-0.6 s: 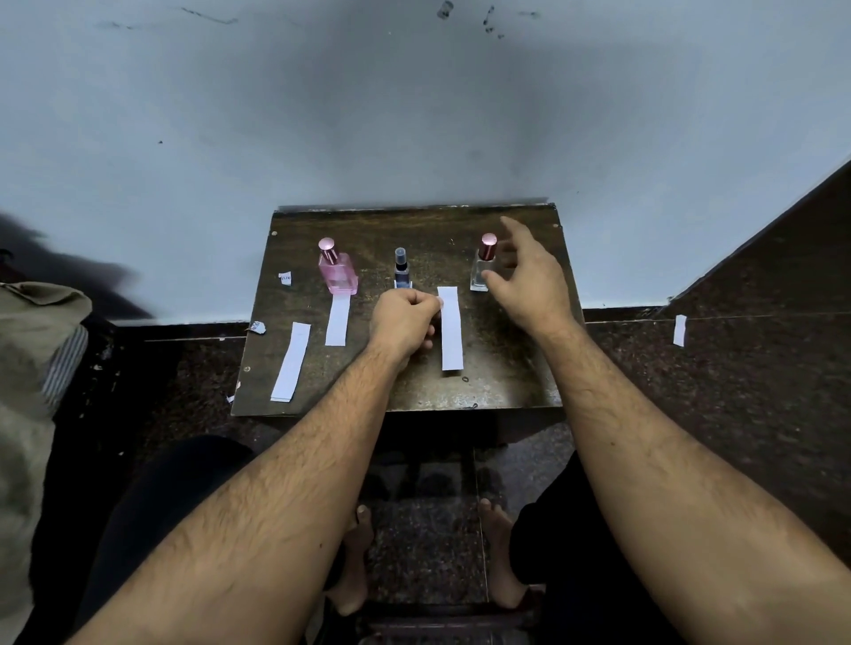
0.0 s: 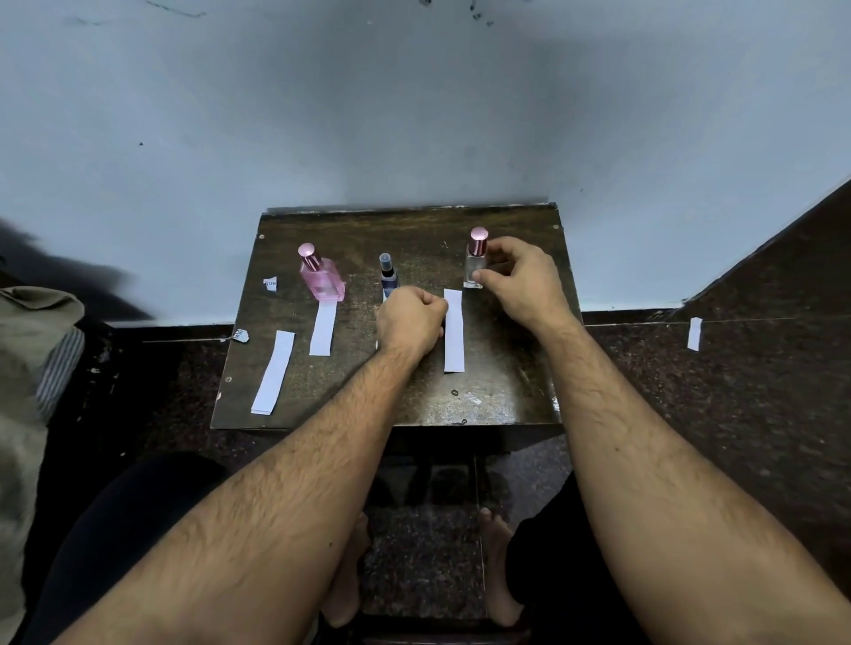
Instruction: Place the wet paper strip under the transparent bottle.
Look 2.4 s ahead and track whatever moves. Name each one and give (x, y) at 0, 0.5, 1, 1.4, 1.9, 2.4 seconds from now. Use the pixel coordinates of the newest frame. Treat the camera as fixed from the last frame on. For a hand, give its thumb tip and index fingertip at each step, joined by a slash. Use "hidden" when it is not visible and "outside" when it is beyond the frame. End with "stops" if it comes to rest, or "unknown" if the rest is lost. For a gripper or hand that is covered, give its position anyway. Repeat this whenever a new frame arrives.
transparent bottle with pink cap: (476, 259) (479, 248) (467, 256) (462, 265) (460, 262) (452, 265)
left hand: (438, 299)/(443, 316) (437, 284)/(441, 292) (440, 287)/(444, 292) (443, 299)/(448, 300) (450, 297)/(445, 296) (448, 299)/(444, 291)
right hand: (474, 272)/(479, 249) (476, 261)/(483, 239) (465, 273)/(468, 254) (463, 283)/(463, 265) (461, 276)/(461, 254) (457, 282)/(454, 258)

